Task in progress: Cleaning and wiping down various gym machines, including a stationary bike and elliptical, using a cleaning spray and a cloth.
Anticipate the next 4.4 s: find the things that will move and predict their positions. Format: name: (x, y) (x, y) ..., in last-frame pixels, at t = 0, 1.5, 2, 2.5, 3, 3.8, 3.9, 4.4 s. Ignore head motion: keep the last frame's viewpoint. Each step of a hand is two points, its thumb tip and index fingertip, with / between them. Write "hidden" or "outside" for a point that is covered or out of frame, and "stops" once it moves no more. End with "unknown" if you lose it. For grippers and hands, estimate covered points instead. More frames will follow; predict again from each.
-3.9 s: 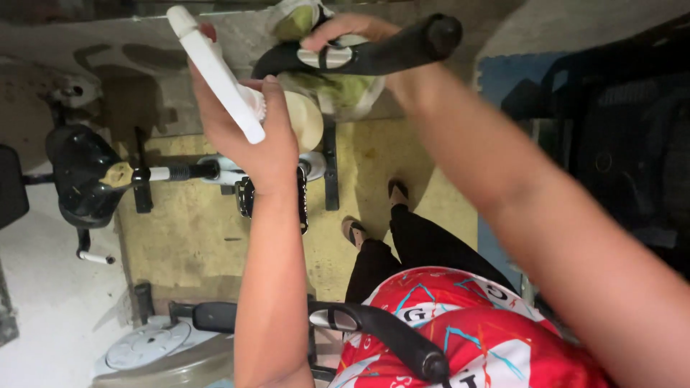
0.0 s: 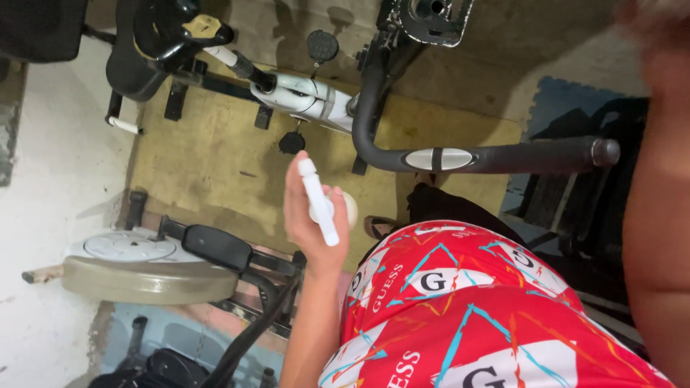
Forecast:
white spray bottle with yellowish liquid: (329, 209) (377, 77) (400, 87) (392, 72) (397, 72) (394, 72) (380, 62) outside
green and white cleaning cloth: hidden (407, 77) outside (420, 66) (411, 74) (437, 18) (458, 49) (524, 81)
left hand: (332, 190)/(296, 157) (383, 66)/(353, 27) (397, 70)/(380, 33) (396, 56)/(378, 14) (403, 59)/(381, 14) (411, 78)/(387, 17) (411, 59)/outside outside
right hand: outside/(684, 62) (413, 20)/(401, 26) outside (452, 2)/(423, 3) (426, 19)/(405, 11) (447, 68)/(428, 22) (478, 78)/(449, 44) (546, 74)/(513, 72)

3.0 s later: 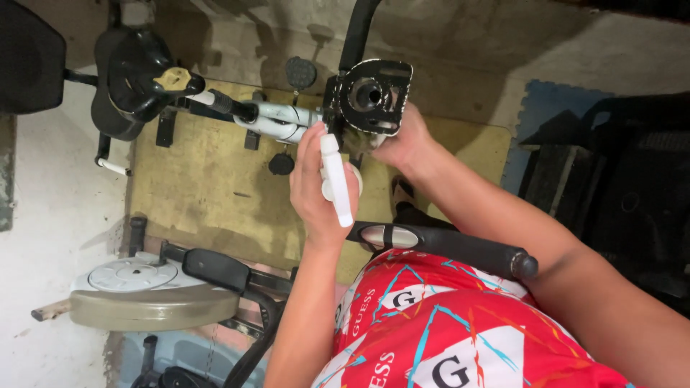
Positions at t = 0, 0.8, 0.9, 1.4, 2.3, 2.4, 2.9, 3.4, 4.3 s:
white spray bottle with yellowish liquid: (339, 181) (338, 175) (319, 175) (400, 96) (371, 85) (372, 85) (382, 92) stops
green and white cleaning cloth: (372, 140) (373, 126) (398, 152) (473, 163) (522, 156) (523, 157) (471, 217) (278, 230) (348, 122)
left hand: (346, 162)/(316, 132) (357, 175)/(322, 134) (350, 170)/(302, 127) (423, 61)/(378, 26) (416, 99)/(324, 25) (413, 103)/(323, 32) (363, 270)/(267, 165) (299, 243)/(305, 204) (347, 138)/(329, 108)
right hand: (381, 87)/(359, 83) (389, 168)/(365, 130) (419, 180)/(389, 146) (491, 161)/(463, 151) (556, 168)/(523, 147) (557, 172)/(524, 149) (501, 291)/(471, 233) (342, 286)/(329, 218) (371, 226)/(371, 220)

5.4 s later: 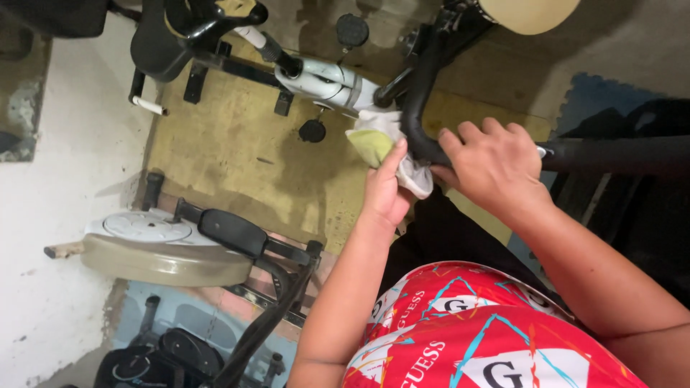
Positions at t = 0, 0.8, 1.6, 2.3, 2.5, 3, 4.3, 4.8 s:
white spray bottle with yellowish liquid: (526, 11) (526, 11) (526, 11) outside (444, 46) (395, 132) (390, 78) (393, 79)
green and white cleaning cloth: (383, 149) (423, 79) (392, 73) (371, 12) (397, 3) (431, 22) (435, 12) (411, 20)
left hand: (401, 140)/(408, 129) (433, 100)/(409, 70) (412, 74)/(422, 86) (376, 39)/(368, 21) (386, 31)/outside (419, 48)/outside (423, 33)/outside (416, 22)/(419, 36)
right hand: (440, 172)/(453, 145) (425, 158)/(432, 126) (448, 98)/(461, 44) outside outside (412, 89)/(453, 97) (387, 39)/(406, 35) (397, 37)/(407, 38)

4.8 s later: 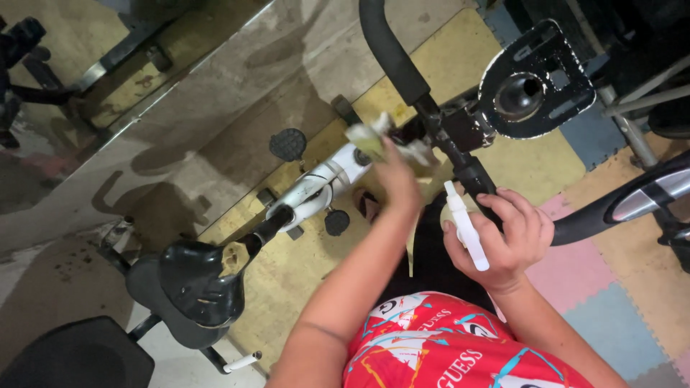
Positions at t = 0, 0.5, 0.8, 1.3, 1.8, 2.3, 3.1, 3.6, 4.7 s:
white spray bottle with yellowish liquid: (461, 224) (462, 224) (463, 222) (461, 222) (454, 227) (447, 227) (518, 271) outside outside
green and white cleaning cloth: (377, 140) (396, 123) (381, 129) (385, 113) (401, 131) (373, 145) (380, 162) (366, 191) outside
left hand: (389, 142)/(391, 139) (407, 135)/(385, 112) (396, 133)/(390, 127) (391, 115)/(385, 113) (399, 124)/(393, 115) (381, 126)/(401, 124) (380, 126)/(383, 115) (342, 191)/(359, 194) outside
right hand: (452, 217)/(469, 216) (452, 218)/(467, 216) (450, 213)/(465, 213) (451, 211)/(464, 211) (454, 212)/(465, 211) (460, 217)/(466, 215) (582, 294)/(594, 280) outside outside

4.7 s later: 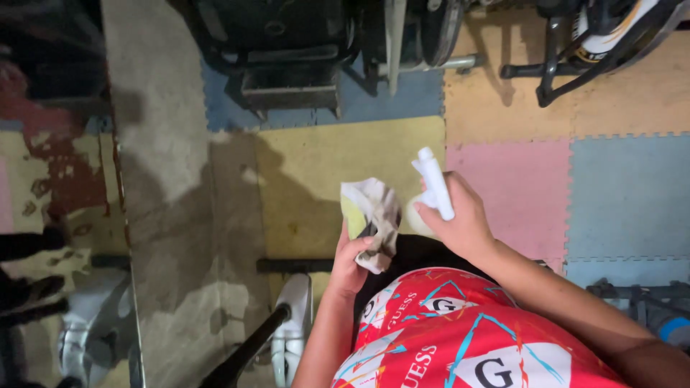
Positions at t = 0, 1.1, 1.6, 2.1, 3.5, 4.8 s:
white spray bottle with yellowish liquid: (427, 199) outside outside outside outside outside
green and white cleaning cloth: (369, 219) outside outside outside outside outside
left hand: (368, 238)/(366, 206) outside outside unknown
right hand: (422, 202)/(430, 181) outside outside outside outside outside

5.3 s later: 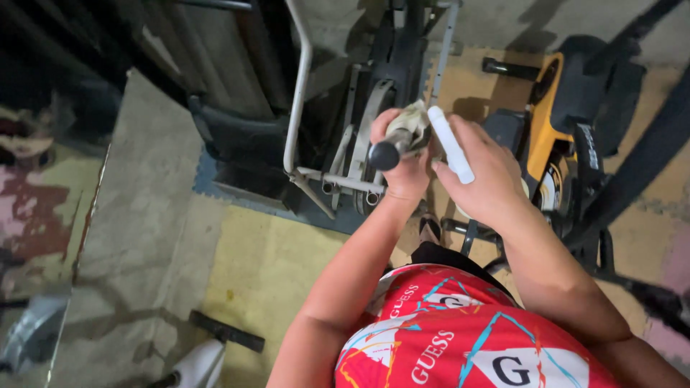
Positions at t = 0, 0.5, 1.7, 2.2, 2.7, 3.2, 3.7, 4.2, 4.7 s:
white spray bottle with yellowish liquid: (451, 149) (445, 141) (451, 182) (465, 177) (447, 198) (439, 237) (447, 213) (441, 237) (441, 241)
green and white cleaning cloth: (411, 127) (402, 135) (411, 165) (412, 153) (415, 160) (407, 207) (409, 183) (412, 201) (409, 215)
left hand: (431, 135)/(397, 115) (429, 159)/(417, 135) (432, 177)/(404, 158) (425, 169)/(400, 140) (425, 170)/(404, 148) (418, 220)/(404, 206) (425, 197)/(406, 178) (420, 214)/(407, 200) (409, 230)/(399, 208)
right hand: (437, 168)/(450, 114) (425, 147)/(407, 103) (429, 160)/(426, 128) (444, 163)/(436, 124) (429, 180)/(426, 147) (421, 222)/(411, 205) (431, 191)/(423, 185) (424, 213)/(419, 210) (425, 231)/(418, 207)

